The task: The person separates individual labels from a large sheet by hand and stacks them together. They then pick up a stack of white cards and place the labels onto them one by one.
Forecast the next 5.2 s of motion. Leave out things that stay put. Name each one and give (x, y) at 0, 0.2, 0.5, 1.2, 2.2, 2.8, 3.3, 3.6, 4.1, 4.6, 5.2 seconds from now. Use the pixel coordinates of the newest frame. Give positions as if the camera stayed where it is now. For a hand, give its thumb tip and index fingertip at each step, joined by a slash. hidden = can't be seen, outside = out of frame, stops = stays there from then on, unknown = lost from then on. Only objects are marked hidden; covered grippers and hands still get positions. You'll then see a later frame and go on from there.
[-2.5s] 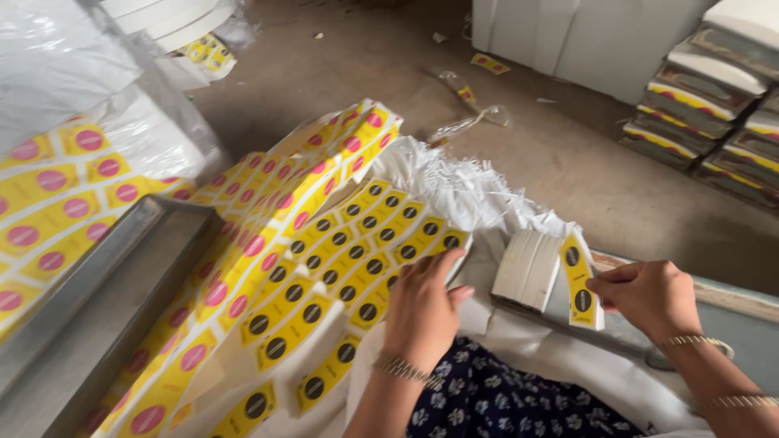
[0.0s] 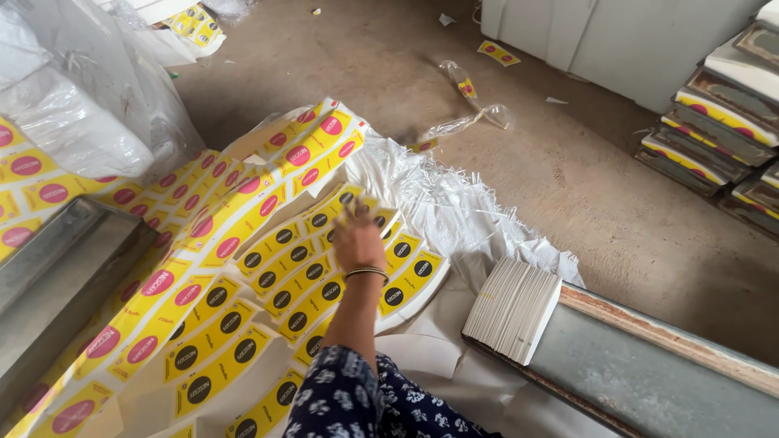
bunch of yellow labels with black circles: (353, 204) (355, 200) (328, 210) (367, 193) (329, 183) (366, 196) (415, 173) (465, 270) outside (573, 369) (568, 376)
left hand: (372, 218)/(362, 194) (358, 221)/(343, 202) (343, 232)/(321, 212) (307, 228)/(291, 218) (304, 232)/(286, 221) (302, 234)/(299, 239) (300, 235)/(292, 235) (313, 235)/(299, 226) (646, 426)/(646, 365) (571, 389)/(556, 384) (542, 362)/(539, 354)
right hand: (771, 368)/(742, 344) (634, 311)/(616, 292) (401, 206)/(381, 208) (358, 177)/(377, 180) (323, 177)/(347, 177) (361, 177)/(370, 173) (396, 149)/(406, 145) (448, 208)/(467, 209) (720, 338)/(748, 257) (602, 370)/(605, 373) (631, 349)/(625, 351)

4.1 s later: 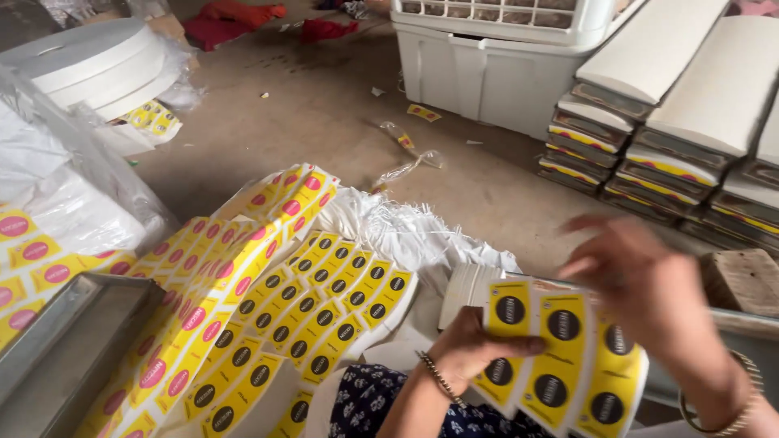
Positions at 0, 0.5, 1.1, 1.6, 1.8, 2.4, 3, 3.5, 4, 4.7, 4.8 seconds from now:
bunch of yellow labels with black circles: (560, 359) (511, 350) (505, 351) (505, 346) (504, 341) (512, 346) (512, 341) (532, 323) (430, 313) (518, 340) (524, 337)
left hand: (540, 351)/(537, 317) (511, 364)/(502, 365) (486, 343)/(484, 339) (478, 339)/(465, 328) (490, 340)/(494, 334) (483, 334)/(482, 329) (480, 334)/(485, 329) (495, 335)/(490, 317) (437, 312)/(435, 314) (508, 337)/(501, 328) (524, 336)/(494, 312)
right hand: (564, 288)/(572, 242) (530, 346)/(533, 349) (540, 321)/(540, 326) (535, 327)/(545, 327) (539, 323)/(536, 323) (558, 318)/(552, 323) (558, 318)/(544, 316) (544, 306)/(561, 313) (590, 293)/(581, 301) (521, 342)/(534, 346) (527, 345)/(542, 345)

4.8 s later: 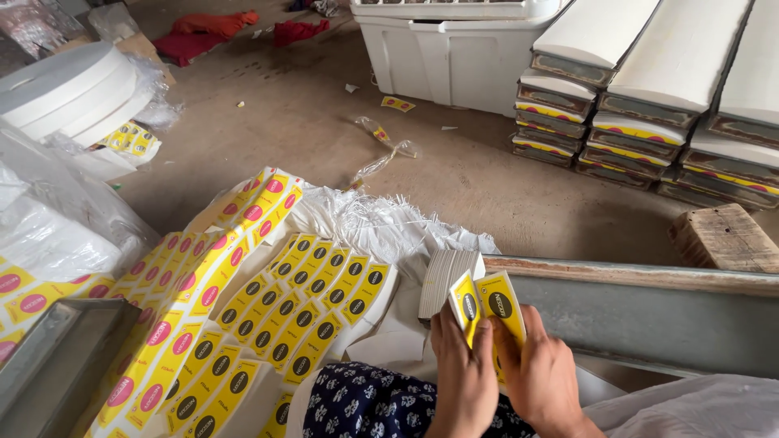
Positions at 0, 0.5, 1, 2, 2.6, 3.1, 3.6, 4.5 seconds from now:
bunch of yellow labels with black circles: (489, 320) (490, 336) (494, 332) (497, 332) (406, 321) (499, 336) outside outside
left hand: (486, 319)/(459, 298) (462, 309)/(450, 304) (470, 315)/(452, 319) (474, 318)/(472, 333) (378, 309)/(382, 305) (484, 335)/(458, 308) outside outside
right hand: (493, 327)/(510, 325) (504, 322)/(505, 318) (507, 320)/(518, 310) (516, 314)/(513, 314) (549, 308)/(540, 325) (507, 336)/(498, 328) outside outside/(345, 426)

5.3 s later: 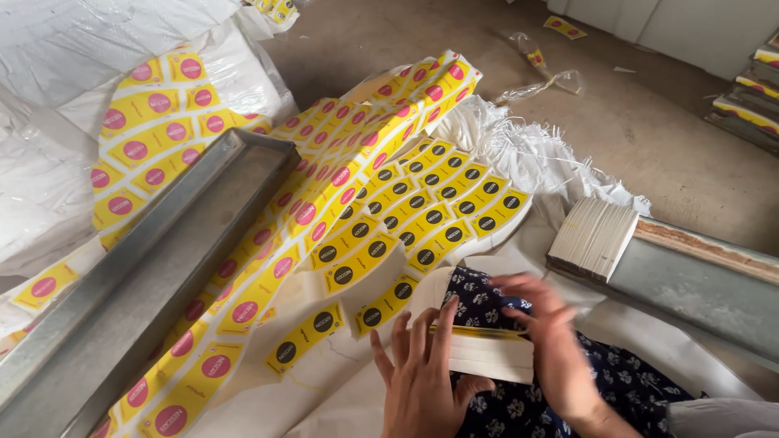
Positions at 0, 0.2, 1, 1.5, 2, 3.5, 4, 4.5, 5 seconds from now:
bunch of yellow labels with black circles: (487, 353) (484, 348) (456, 344) (469, 352) (463, 349) (650, 238) (643, 241) (650, 243) hidden
left hand: (497, 374)/(446, 296) (456, 366)/(453, 320) (364, 357)/(375, 318) (462, 309)/(441, 286) (397, 304)/(419, 288) (617, 216)/(614, 199) (620, 278)/(642, 224) (647, 277)/(675, 226) (534, 202)/(520, 177)
right hand: (576, 304)/(509, 284) (484, 386)/(481, 317) (465, 371)/(462, 309) (476, 366)/(474, 310) (460, 371)/(482, 333) (638, 240)/(667, 251) (659, 226)/(669, 229) (663, 229)/(657, 231) (650, 222)/(665, 214)

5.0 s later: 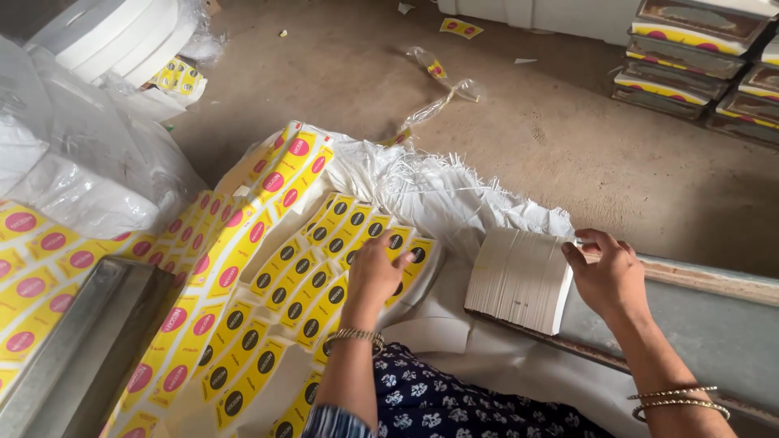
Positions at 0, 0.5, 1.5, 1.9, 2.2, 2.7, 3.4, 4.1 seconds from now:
stack of yellow labels with black circles: (411, 265) (417, 248) (421, 270) (419, 279) (417, 280) (426, 276) (417, 274) (396, 286)
left hand: (429, 260)/(410, 234) (422, 266)/(403, 229) (378, 251)/(383, 230) (388, 254)/(401, 235) (382, 261)/(399, 237) (384, 254)/(394, 254) (379, 276)/(388, 254) (357, 279)/(350, 263)
right hand: (566, 249)/(583, 234) (568, 247)/(578, 234) (408, 240)/(427, 243) (404, 239)/(405, 237) (409, 239)/(407, 240) (427, 259)/(426, 250) (399, 260)/(407, 242) (408, 291)/(402, 276)

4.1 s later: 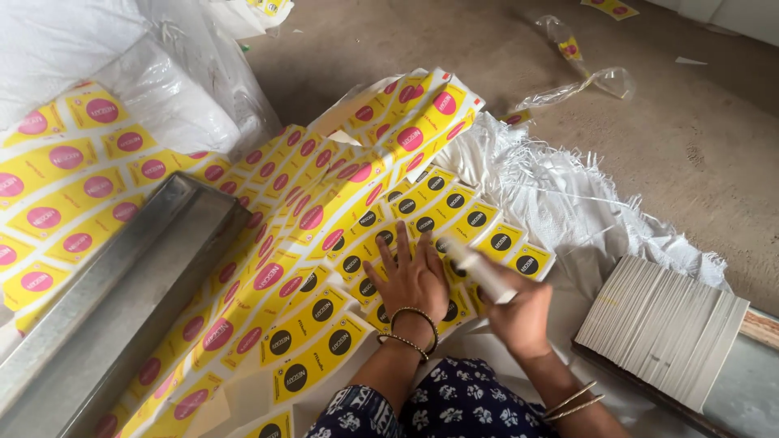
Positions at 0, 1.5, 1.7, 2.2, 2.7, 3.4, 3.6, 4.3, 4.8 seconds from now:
stack of yellow labels with black circles: (477, 270) (702, 333) (776, 386) (719, 416) outside outside outside (751, 380) (747, 316)
left hand: (433, 251)/(424, 231) (715, 313)/(687, 337) outside/(753, 361) (711, 342)/(654, 250) outside outside outside (661, 363)/(683, 287) (740, 327)/(738, 301)
right hand: (490, 279)/(487, 261) outside outside (726, 423)/(736, 390) outside outside outside (753, 408)/(769, 392) (742, 314)/(752, 331)

